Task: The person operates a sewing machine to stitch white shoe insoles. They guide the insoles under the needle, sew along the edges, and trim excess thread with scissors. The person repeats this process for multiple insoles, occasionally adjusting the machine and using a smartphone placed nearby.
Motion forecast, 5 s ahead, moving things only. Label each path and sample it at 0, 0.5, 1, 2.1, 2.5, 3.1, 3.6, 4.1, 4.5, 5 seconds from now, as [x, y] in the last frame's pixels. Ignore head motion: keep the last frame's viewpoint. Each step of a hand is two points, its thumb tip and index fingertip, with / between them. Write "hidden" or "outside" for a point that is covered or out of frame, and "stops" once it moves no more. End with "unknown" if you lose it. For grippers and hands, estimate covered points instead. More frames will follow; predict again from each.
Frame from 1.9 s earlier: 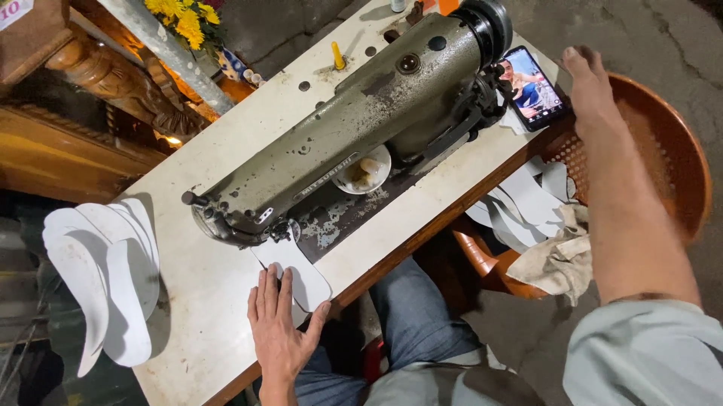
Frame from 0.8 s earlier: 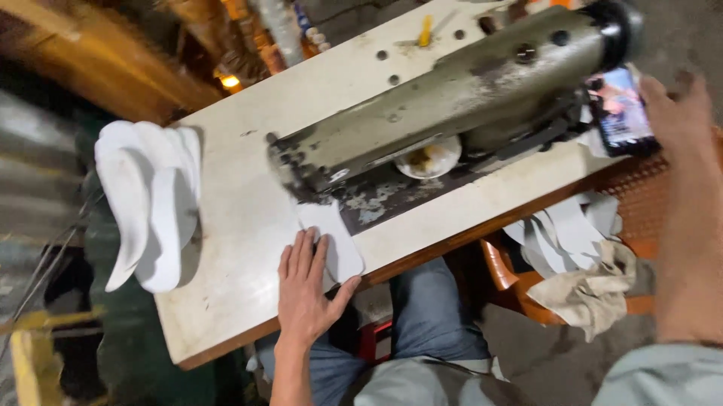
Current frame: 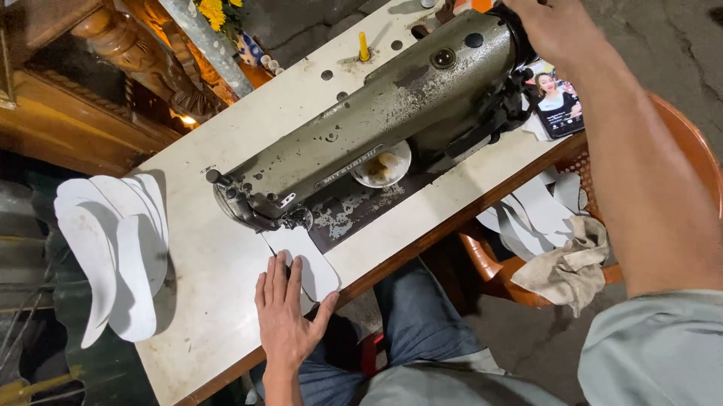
white shoe insole: [297, 255] [296, 254] [291, 253] [291, 252] [295, 251] [301, 250] [298, 249] [297, 244] [297, 239] [294, 237]
black sewing machine handwheel: [515, 30] [515, 31] [525, 31] [541, 29] [531, 49] stops
left hand: [336, 294]/[298, 257] [334, 293]/[296, 256] [329, 292]/[294, 255] [329, 287]/[288, 254] [334, 288]/[290, 250] [336, 284]/[289, 246] [330, 281]/[287, 246] [331, 275]/[285, 238] [326, 270]/[282, 236] [321, 265]/[280, 234]
right hand: outside outside outside [568, 32]/[566, 24] [457, 183]/[446, 166] [327, 265]/[318, 248] [326, 268]/[316, 248] [324, 264]/[319, 247] [321, 260]/[315, 242] [321, 260]/[313, 242]

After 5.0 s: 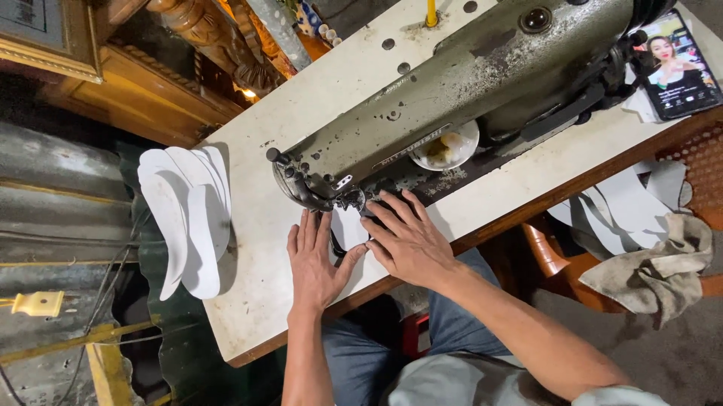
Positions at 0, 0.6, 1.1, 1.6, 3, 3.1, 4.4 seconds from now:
white shoe insole: [343, 218] [335, 201] [330, 191] [327, 182] [294, 216] [294, 218] [347, 253]
left hand: [368, 248]/[329, 213] [357, 243]/[328, 200] [352, 234]/[329, 199] [351, 226]/[330, 197] [338, 236]/[323, 217] [338, 237]/[320, 217] [374, 297]/[354, 269]

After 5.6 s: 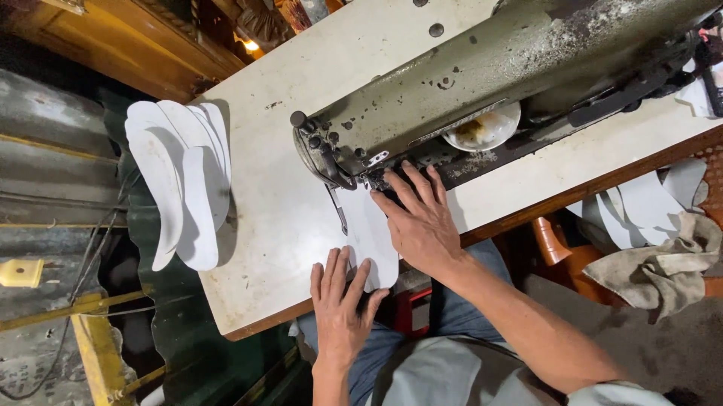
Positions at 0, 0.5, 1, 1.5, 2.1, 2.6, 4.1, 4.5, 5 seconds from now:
white shoe insole: [366, 232] [366, 229] [364, 223] [362, 217] [359, 212] [355, 209] [352, 194] [346, 186] [340, 176]
left hand: [386, 289]/[369, 260] [382, 283]/[366, 255] [378, 276]/[363, 248] [376, 268]/[361, 242] [372, 260]/[356, 235] [369, 253]/[354, 228] [370, 235]/[351, 200] [369, 232]/[345, 193] [369, 228]/[343, 180]

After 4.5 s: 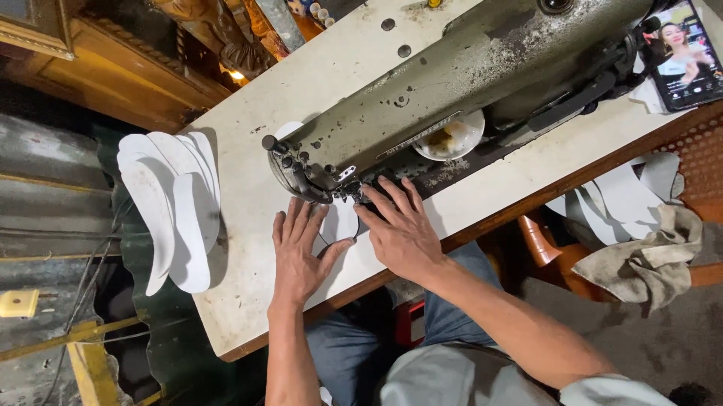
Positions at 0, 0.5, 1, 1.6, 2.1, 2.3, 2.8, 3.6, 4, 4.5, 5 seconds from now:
white shoe insole: [328, 201] [322, 192] [319, 190] [313, 185] [306, 182] [302, 183] [293, 187] [287, 207] [291, 220] [302, 229] [312, 236]
left hand: [354, 244]/[328, 207] [353, 240]/[327, 196] [351, 233]/[323, 196] [349, 231]/[323, 196] [344, 227]/[322, 192] [343, 225]/[321, 195] [345, 222]/[321, 200] [337, 225]/[321, 208] [335, 233]/[320, 211] [330, 254]/[305, 228] [317, 272]/[303, 252]

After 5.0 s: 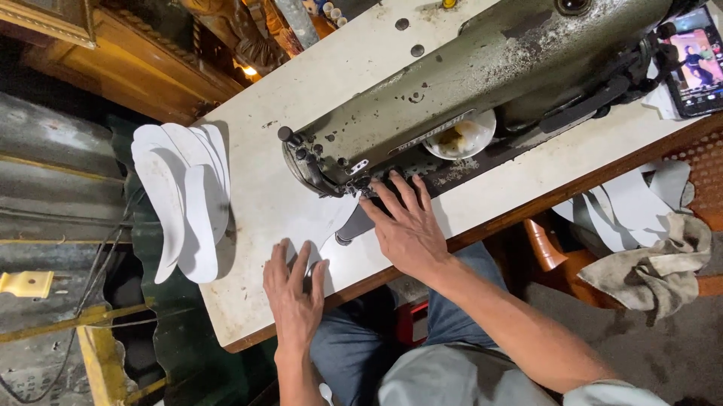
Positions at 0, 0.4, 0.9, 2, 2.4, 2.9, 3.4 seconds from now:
white shoe insole: [319, 230] [333, 244] [340, 247] [353, 240] [355, 237] [355, 233] [353, 227]
left hand: [322, 266]/[309, 245] [346, 299]/[332, 276] [353, 310]/[343, 286] [378, 293]/[355, 267] [386, 286]/[360, 257] [387, 278]/[361, 254] [392, 269]/[363, 246]

